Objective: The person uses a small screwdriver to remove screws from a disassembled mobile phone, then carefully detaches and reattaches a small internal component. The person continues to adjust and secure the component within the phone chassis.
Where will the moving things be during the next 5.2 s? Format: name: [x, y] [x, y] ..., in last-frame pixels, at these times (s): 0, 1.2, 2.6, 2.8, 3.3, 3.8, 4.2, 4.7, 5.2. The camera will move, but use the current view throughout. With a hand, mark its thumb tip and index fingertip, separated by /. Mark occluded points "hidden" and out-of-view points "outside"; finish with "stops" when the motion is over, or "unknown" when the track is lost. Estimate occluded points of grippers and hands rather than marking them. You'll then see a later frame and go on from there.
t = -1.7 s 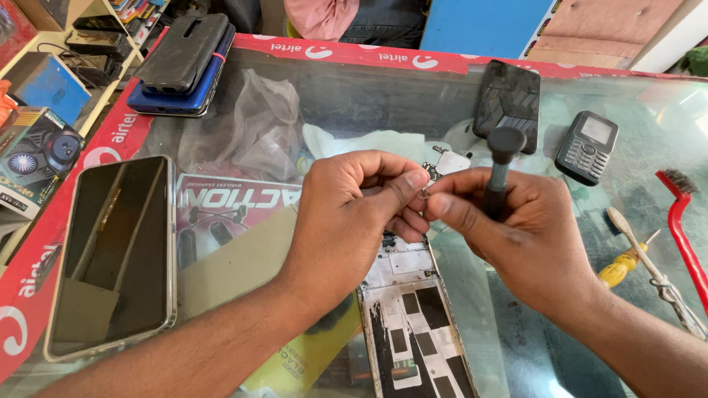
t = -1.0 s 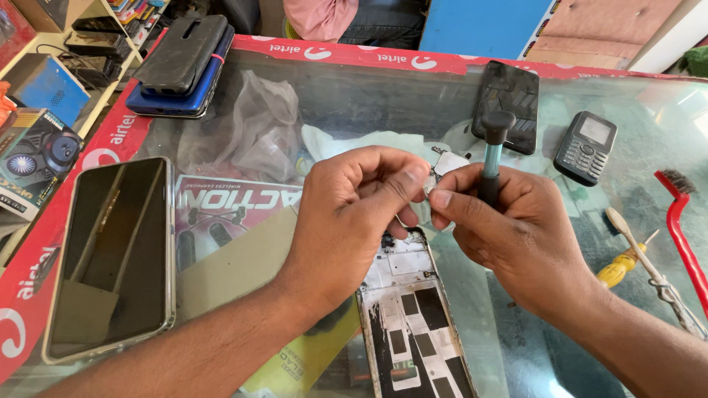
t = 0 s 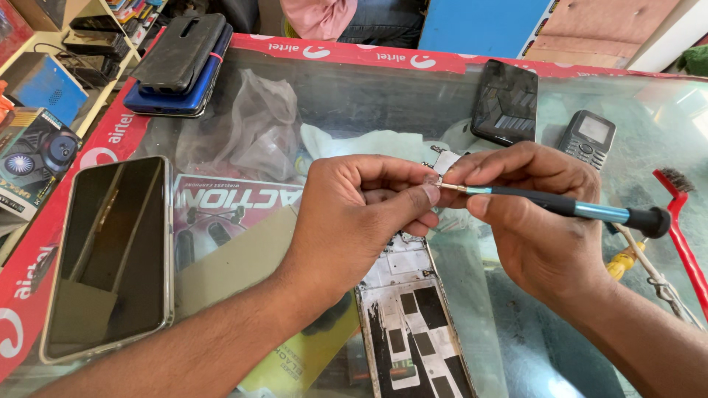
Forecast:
black and blue precision screwdriver: [553, 203] [566, 192] [569, 195] [571, 192] [566, 196] [568, 195] [572, 196] [574, 195] [568, 201]
tiny phone component: [433, 181] [436, 186] [436, 192] [437, 191] [438, 194] stops
left hand: [433, 191]/[436, 183] [438, 196]/[441, 191] [439, 201]/[442, 196] [439, 201]/[442, 196] [441, 203]/[443, 200] stops
right hand: [485, 201]/[482, 180] [470, 189]/[478, 184] [470, 196]/[477, 191] [472, 194]/[478, 187] [469, 198]/[474, 193] [468, 196]/[475, 193] [469, 195]/[475, 193] [472, 197]/[475, 196] [467, 200]/[470, 194]

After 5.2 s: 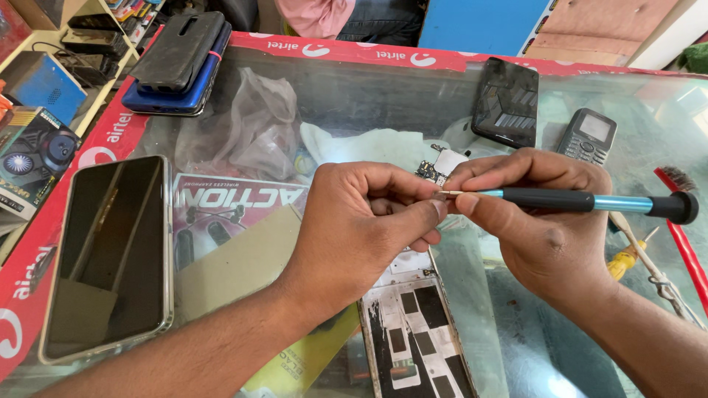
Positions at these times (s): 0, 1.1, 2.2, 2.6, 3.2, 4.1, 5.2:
black and blue precision screwdriver: [569, 200] [530, 198] [497, 199] [491, 200] [487, 205] stops
tiny phone component: [440, 196] [420, 206] [416, 223] [416, 226] hidden hidden hidden
left hand: [444, 204]/[445, 202] [422, 184]/[426, 188] [395, 221]/[395, 226] [396, 228]/[395, 225] [396, 237]/[397, 226] [404, 227]/[399, 226] [406, 234]/[407, 226]
right hand: [467, 199]/[470, 193] [443, 209]/[458, 190] [433, 220]/[446, 205] [430, 224]/[447, 209] [434, 233]/[447, 219] [430, 229]/[446, 219] [430, 229]/[449, 217]

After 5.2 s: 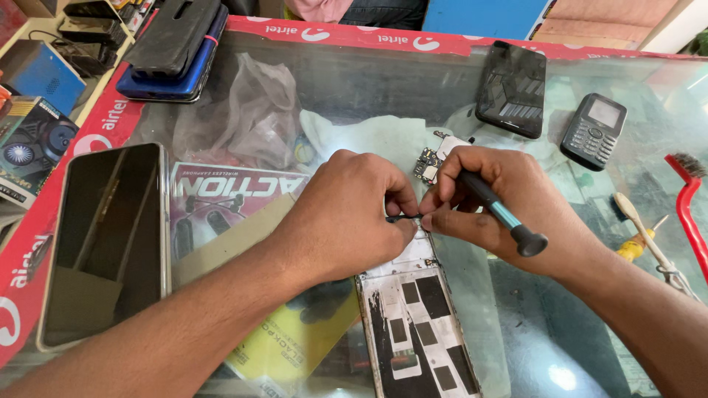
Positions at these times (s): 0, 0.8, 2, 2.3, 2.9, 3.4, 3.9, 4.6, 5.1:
black and blue precision screwdriver: [487, 196] [491, 194] [487, 199] [487, 198] [488, 200] [486, 200] [486, 201] [484, 200] [474, 213]
left hand: [408, 224]/[408, 216] [408, 213]/[400, 215] [402, 225]/[404, 215] [399, 229]/[404, 219] [400, 230]/[401, 225] [403, 218]/[408, 216] [404, 223]/[401, 216] [404, 219]/[399, 218] [398, 211]/[401, 213]
right hand: [432, 218]/[451, 207] [432, 216]/[452, 206] [434, 215]/[452, 209] [436, 216]/[453, 209] [435, 219]/[451, 211] [433, 222]/[449, 209] [434, 232]/[451, 214] [434, 233]/[451, 214] [417, 263]/[443, 214]

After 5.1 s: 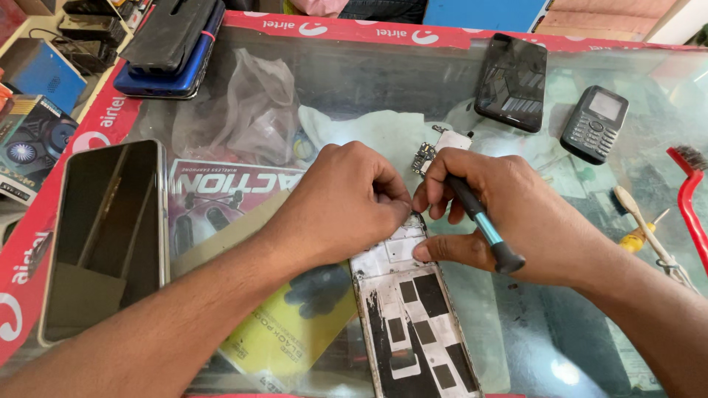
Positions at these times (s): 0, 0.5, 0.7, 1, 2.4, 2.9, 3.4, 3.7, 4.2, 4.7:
black and blue precision screwdriver: [473, 208] [486, 198] [496, 190] [504, 183] [580, 205] [568, 206] [569, 205] [569, 204] [567, 197] [551, 206]
disassembled phone chassis: [412, 313] [418, 316] [420, 310] [422, 310] [407, 275] [402, 274] [404, 277] [406, 274] [406, 275] [419, 228]
left hand: [397, 207]/[400, 209] [401, 221]/[386, 220] [416, 214]/[393, 217] [420, 210]/[407, 212] [438, 182]/[412, 185] [435, 177]/[412, 196] [437, 176]/[413, 196] [440, 174]/[411, 194] [440, 182]/[410, 195] [415, 127]/[399, 143]
right hand: [417, 259]/[442, 210] [432, 215]/[451, 204] [435, 211]/[456, 203] [441, 208]/[462, 196] [470, 196]/[520, 180] [462, 198]/[508, 187] [473, 192]/[515, 185] [477, 187]/[513, 180] [473, 184]/[513, 176] [469, 207]/[465, 183]

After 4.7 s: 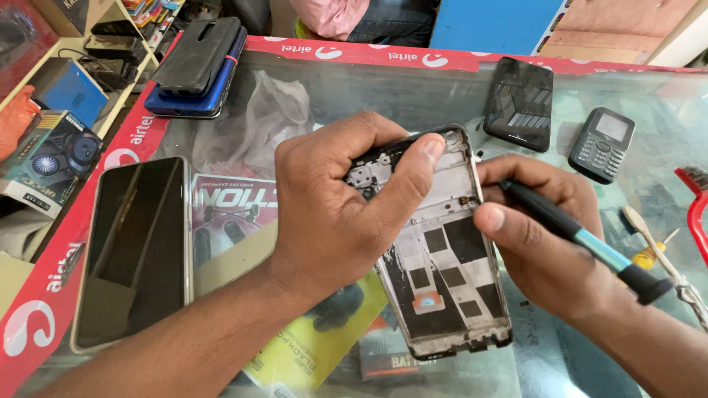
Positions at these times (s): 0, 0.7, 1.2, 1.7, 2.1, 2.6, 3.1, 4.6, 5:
black and blue precision screwdriver: [561, 223] [522, 336] [517, 334] [545, 211] [535, 206] [529, 216] [533, 214] [525, 202] [524, 198]
disassembled phone chassis: [431, 243] [377, 277] [377, 278] [431, 289] [423, 286] stops
left hand: [428, 147]/[412, 162] [424, 178]/[456, 171] [419, 179]/[450, 176] [427, 180]/[440, 181] [425, 178]/[446, 184] [428, 185]/[438, 189] [431, 190]/[443, 192] [427, 186]/[448, 190] [417, 187]/[436, 190]
right hand: [479, 223]/[475, 199] [424, 329]/[415, 247] [429, 320]/[419, 248] [462, 202]/[450, 208] [456, 197]/[441, 206] [449, 204]/[433, 211] [450, 208]/[440, 220] [455, 198]/[445, 212] [457, 196]/[447, 211]

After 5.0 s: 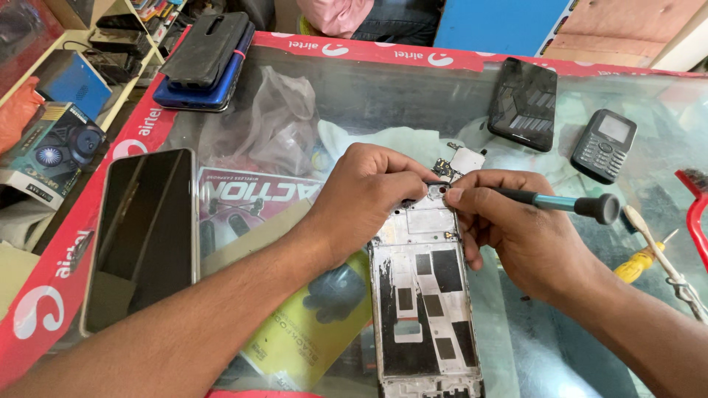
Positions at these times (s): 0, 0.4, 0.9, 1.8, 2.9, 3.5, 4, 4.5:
left hand: [420, 185]/[438, 188] [420, 188]/[433, 191] [423, 192]/[422, 204] [420, 184]/[433, 203] [424, 184]/[429, 206] [425, 195]/[427, 205] [428, 194]/[431, 205] [420, 174]/[425, 203]

